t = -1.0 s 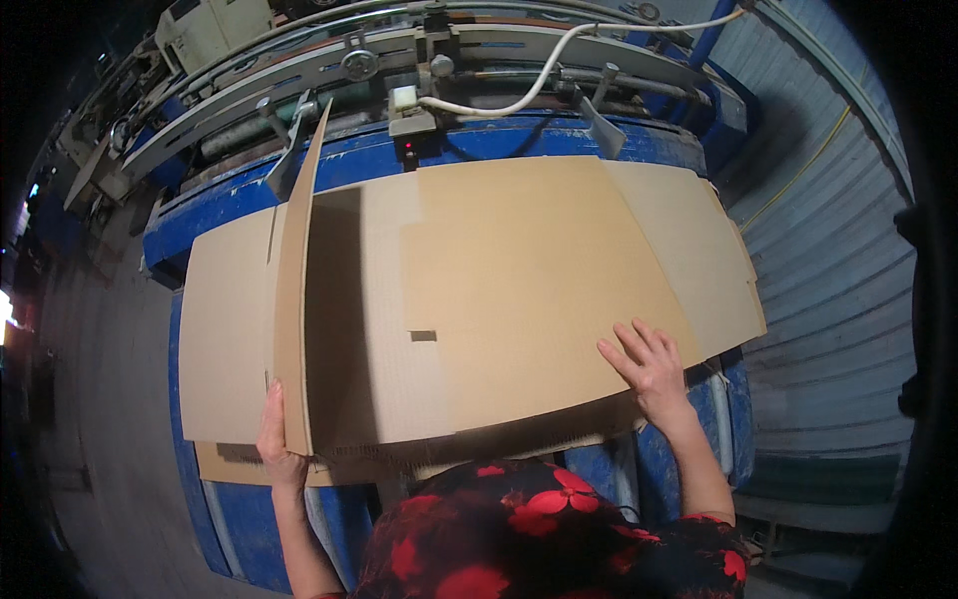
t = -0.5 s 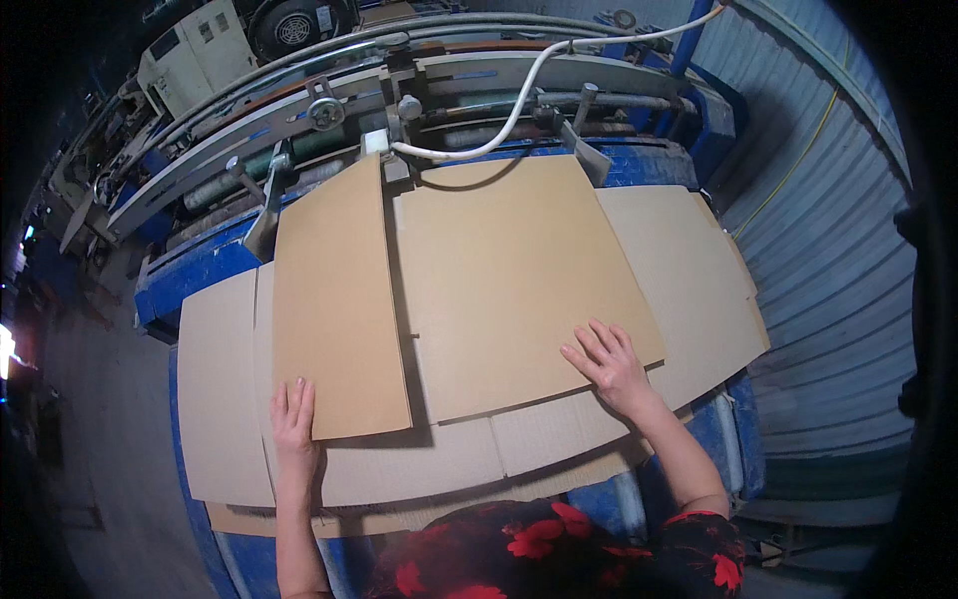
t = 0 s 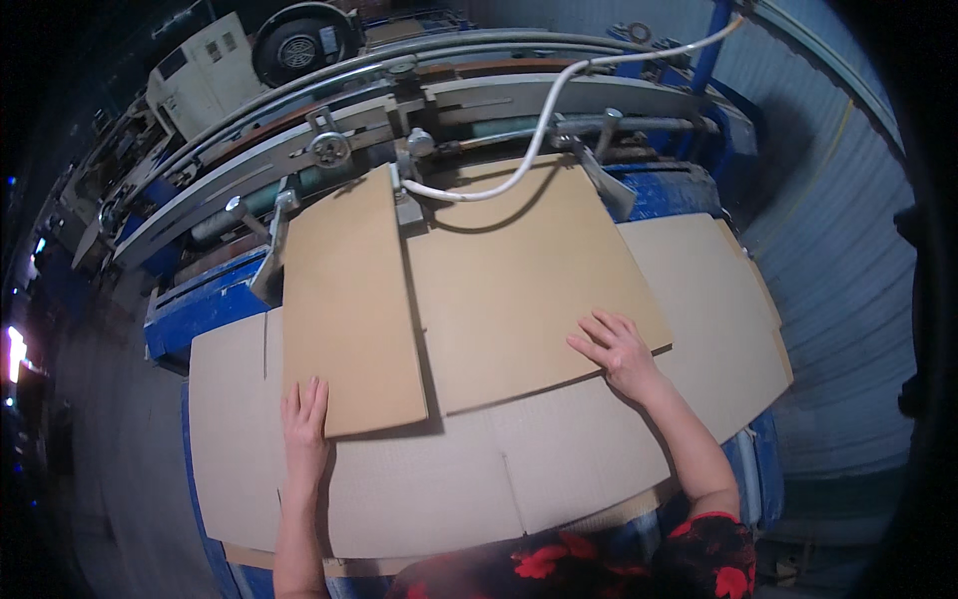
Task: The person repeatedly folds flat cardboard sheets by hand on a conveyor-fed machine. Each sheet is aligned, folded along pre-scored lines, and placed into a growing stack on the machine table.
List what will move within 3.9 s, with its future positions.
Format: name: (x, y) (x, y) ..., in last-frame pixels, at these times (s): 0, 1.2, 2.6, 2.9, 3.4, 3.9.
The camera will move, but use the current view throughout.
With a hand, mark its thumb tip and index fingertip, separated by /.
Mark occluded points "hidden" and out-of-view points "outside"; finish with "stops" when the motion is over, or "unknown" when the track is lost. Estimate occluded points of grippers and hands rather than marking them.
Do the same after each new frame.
brown scored cardboard sheet: (494, 442) (403, 389) (477, 396) (477, 391) (474, 356) (462, 306)
left hand: (321, 416)/(321, 382) (267, 502)/(249, 519) (315, 508)/(314, 487) (317, 506)/(312, 486) (323, 478)/(326, 452) (311, 421)/(327, 390)
right hand: (603, 354)/(575, 339) (661, 283)/(666, 277) (649, 436)/(623, 416) (656, 433)/(631, 416) (663, 404)/(635, 388) (640, 341)/(612, 326)

